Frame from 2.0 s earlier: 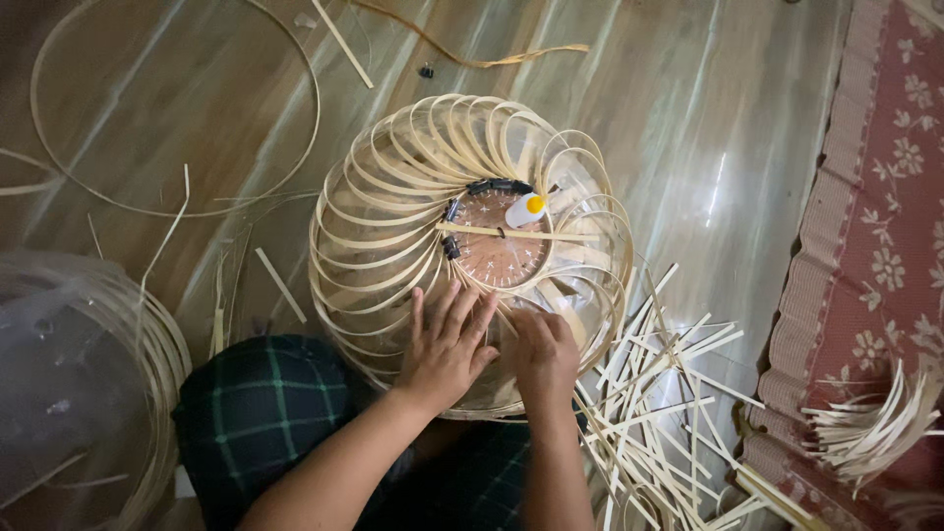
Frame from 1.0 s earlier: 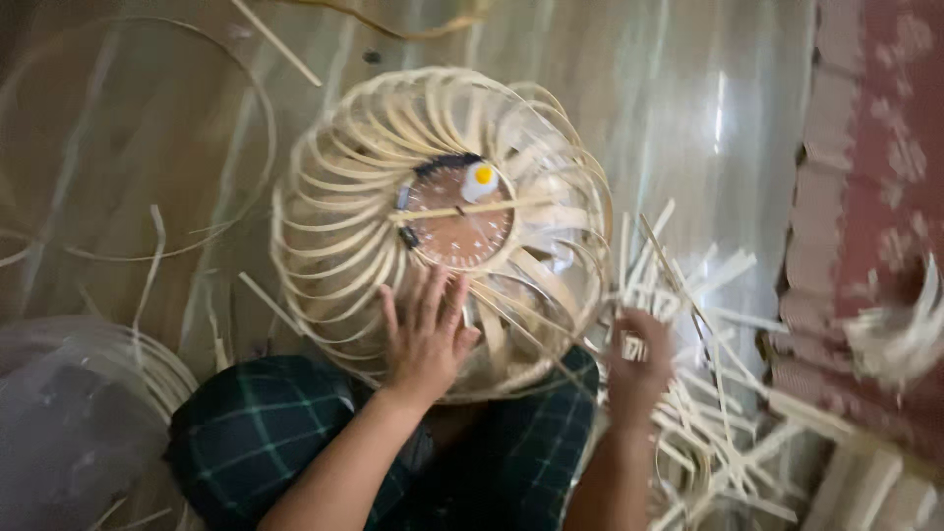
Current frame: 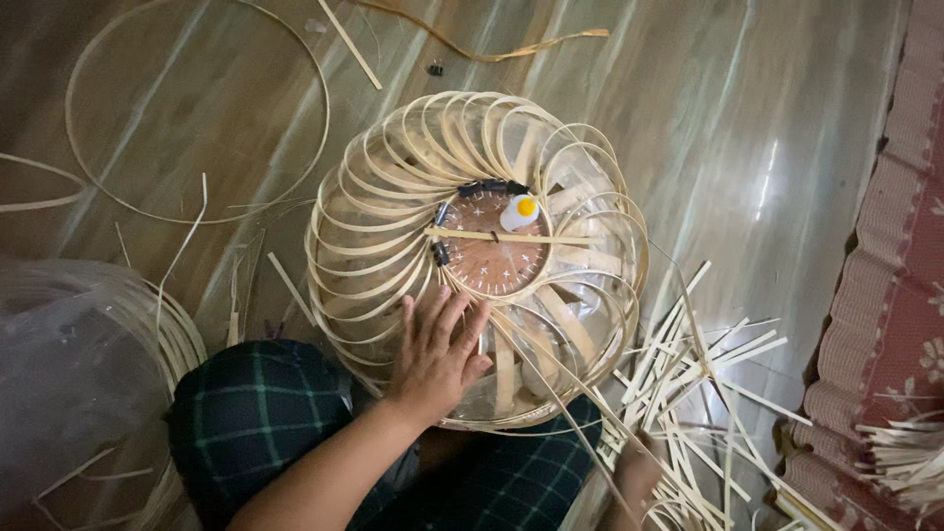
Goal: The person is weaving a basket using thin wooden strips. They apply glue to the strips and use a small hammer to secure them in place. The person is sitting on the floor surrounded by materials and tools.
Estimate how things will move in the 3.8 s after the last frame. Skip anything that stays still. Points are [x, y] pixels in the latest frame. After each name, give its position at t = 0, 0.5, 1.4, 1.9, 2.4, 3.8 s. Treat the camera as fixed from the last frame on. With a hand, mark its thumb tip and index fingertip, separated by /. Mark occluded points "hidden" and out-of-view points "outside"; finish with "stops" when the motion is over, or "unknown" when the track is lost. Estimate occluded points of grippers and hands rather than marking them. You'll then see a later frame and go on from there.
right hand: [631, 424]/[640, 420] [739, 476]/[749, 470] [624, 435]/[620, 433] [602, 437]/[606, 440] [745, 460]/[745, 440] [534, 328]/[527, 317]

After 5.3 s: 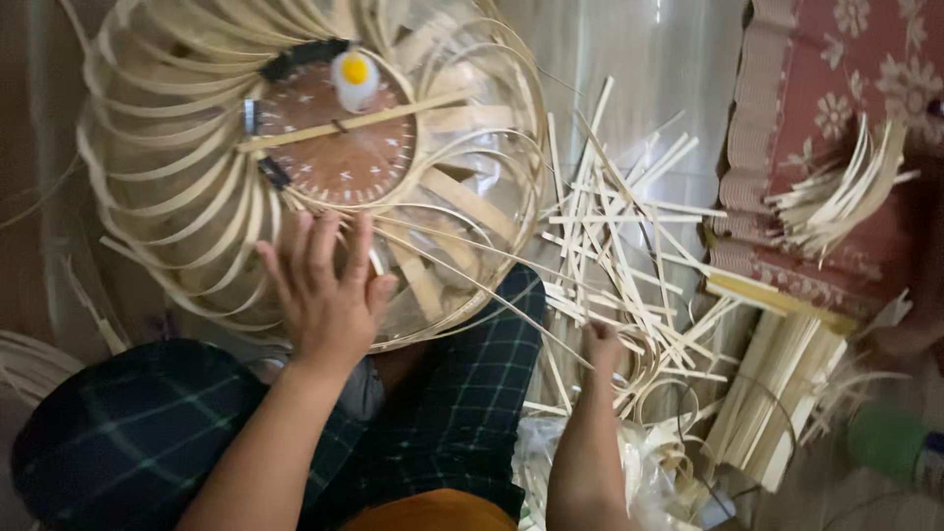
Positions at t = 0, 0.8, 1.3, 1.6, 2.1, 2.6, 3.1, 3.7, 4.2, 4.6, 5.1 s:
white glue bottle with yellow cap: [354, 80] [354, 80] [354, 80] [354, 80] [354, 80] [354, 80] [354, 80] [454, 115] [449, 232] [406, 231] [400, 237]
left hand: [395, 277]/[365, 218] [392, 282]/[358, 227] [390, 285]/[353, 229] [392, 281]/[359, 227] [395, 280]/[364, 225] [393, 280]/[364, 225] [398, 289]/[359, 237] [406, 282]/[365, 231] [412, 270]/[362, 220] stops
right hand: [586, 314]/[593, 312] [475, 254]/[470, 234] [423, 251]/[408, 232] [421, 249]/[408, 230] [639, 262]/[642, 251] [580, 277]/[581, 273] [581, 123]/[591, 76] [439, 143]/[445, 111] [437, 248]/[448, 214] [384, 244]/[400, 211] [377, 248]/[395, 215]

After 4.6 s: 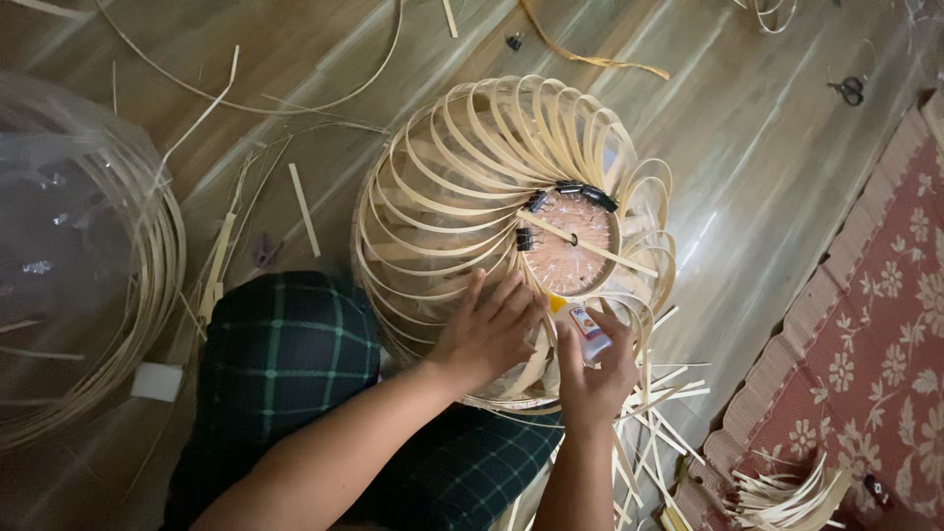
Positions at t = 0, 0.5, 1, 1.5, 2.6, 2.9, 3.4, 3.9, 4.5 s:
white glue bottle with yellow cap: [583, 327] [581, 329] [591, 336] [629, 287] [581, 219] [595, 205] stops
black binder clip: hidden hidden hidden hidden hidden [617, 212] [644, 223] [538, 271] [540, 270]
right hand: [565, 325]/[591, 313] [561, 324]/[593, 315] [573, 328]/[602, 320] [639, 296]/[637, 283] [576, 240]/[610, 216] [608, 219]/[622, 197] [665, 225]/[666, 221] [552, 271]/[562, 265] [555, 269]/[561, 263]

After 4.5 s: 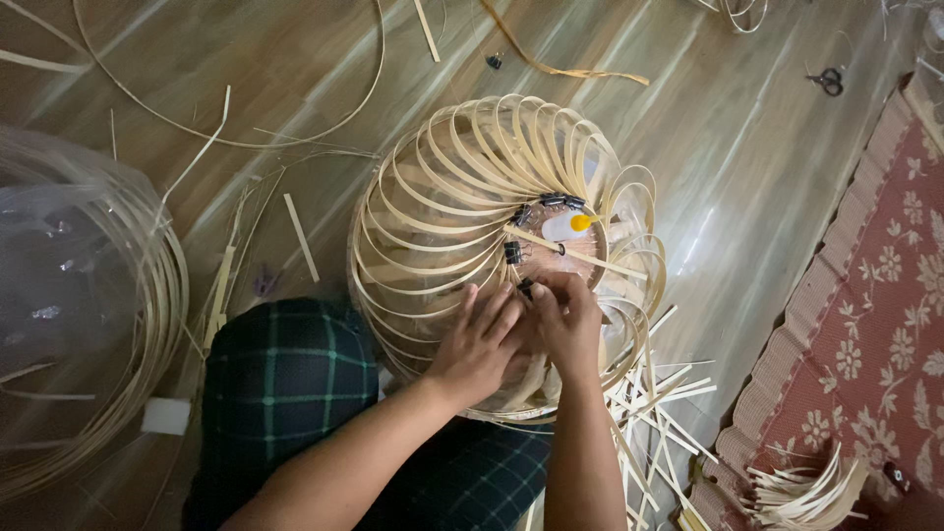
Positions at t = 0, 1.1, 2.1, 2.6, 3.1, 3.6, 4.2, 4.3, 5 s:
round woven bamboo basket: [504, 260] [504, 260] [504, 260] [504, 260] [543, 243] [534, 224] [551, 227] [554, 230] [556, 238]
black binder clip: [527, 288] [588, 274] stops
wooden-handled knife tool: hidden hidden hidden hidden hidden outside [519, 464] [519, 464] [484, 400]
thin bamboo strip: hidden [582, 400] [562, 364] [567, 346] stops
left hand: [523, 356]/[525, 327] [535, 358]/[549, 313] [535, 357]/[543, 312] [505, 327]/[509, 293] [413, 321]/[395, 292] [409, 339]/[409, 330] [429, 331]/[442, 339] [429, 334]/[441, 334] [440, 340]/[426, 309]
right hand: [539, 287]/[545, 281] [502, 451]/[507, 436] [495, 415]/[488, 402] [554, 464]/[548, 459] [526, 481]/[527, 485] outside [485, 427]/[503, 417] [485, 425]/[502, 416] [458, 376]/[467, 375]

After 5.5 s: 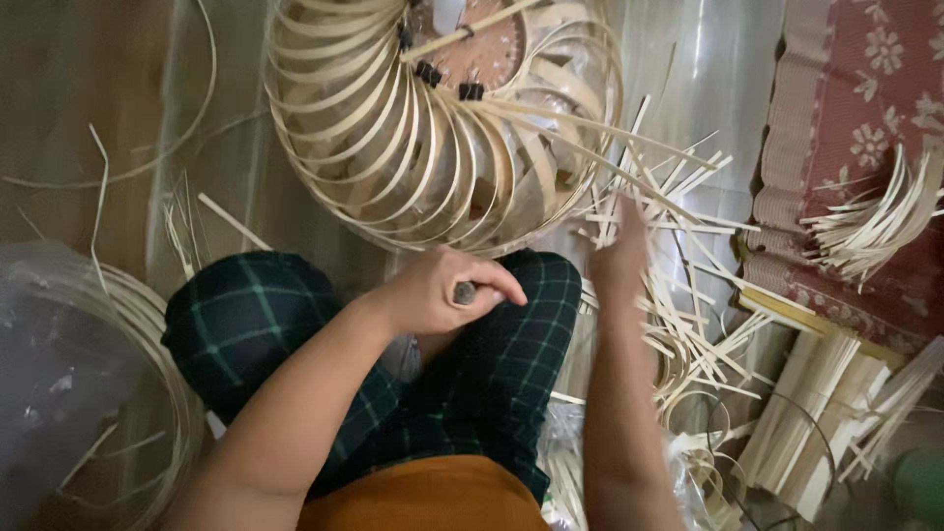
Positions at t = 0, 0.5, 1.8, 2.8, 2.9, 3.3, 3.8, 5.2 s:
wooden-handled knife tool: [463, 291] [435, 263] [457, 279] [551, 295] [551, 294] [539, 293] [542, 295] [475, 273]
thin bamboo strip: [597, 158] [531, 201] [532, 185] [532, 174] stops
left hand: [499, 300]/[517, 297] [470, 240]/[484, 232] [499, 265]/[511, 254] [449, 218]/[450, 184] [447, 218]/[448, 184] [451, 217]/[453, 185] [462, 227]/[471, 196] [505, 251]/[528, 247]
right hand: [585, 225]/[619, 193] [510, 286]/[511, 278] [482, 268]/[489, 266] [512, 280]/[521, 267] [510, 281]/[519, 267] [495, 278]/[504, 267] [502, 282]/[513, 267] [648, 186]/[688, 150]

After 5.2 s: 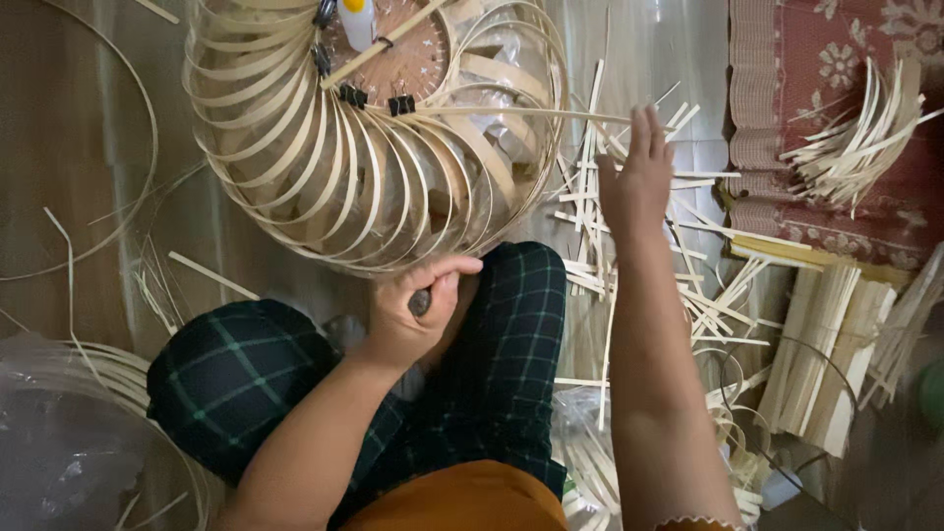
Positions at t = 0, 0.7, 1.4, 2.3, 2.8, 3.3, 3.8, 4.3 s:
round woven bamboo basket: [376, 97] [376, 97] [376, 97] [376, 97] [360, 106] [365, 121] [364, 117] [363, 130]
wooden-handled knife tool: [420, 301] [401, 298] [413, 302] [606, 273] [542, 206] hidden hidden hidden
thin bamboo strip: [531, 112] [490, 179] [490, 179] [498, 188] hidden hidden hidden hidden
left hand: [449, 270]/[471, 262] [428, 259]/[445, 241] [441, 270]/[463, 255] [408, 253]/[396, 215] [335, 290]/[345, 290] [256, 272]/[260, 269] [277, 277]/[292, 264] [258, 279]/[272, 259]
right hand: [603, 160]/[635, 116] [475, 255]/[479, 253] [467, 252]/[472, 244] [599, 255]/[585, 259] [519, 209]/[515, 213] [478, 272]/[474, 270] [514, 215]/[506, 219] [497, 243]/[489, 252]

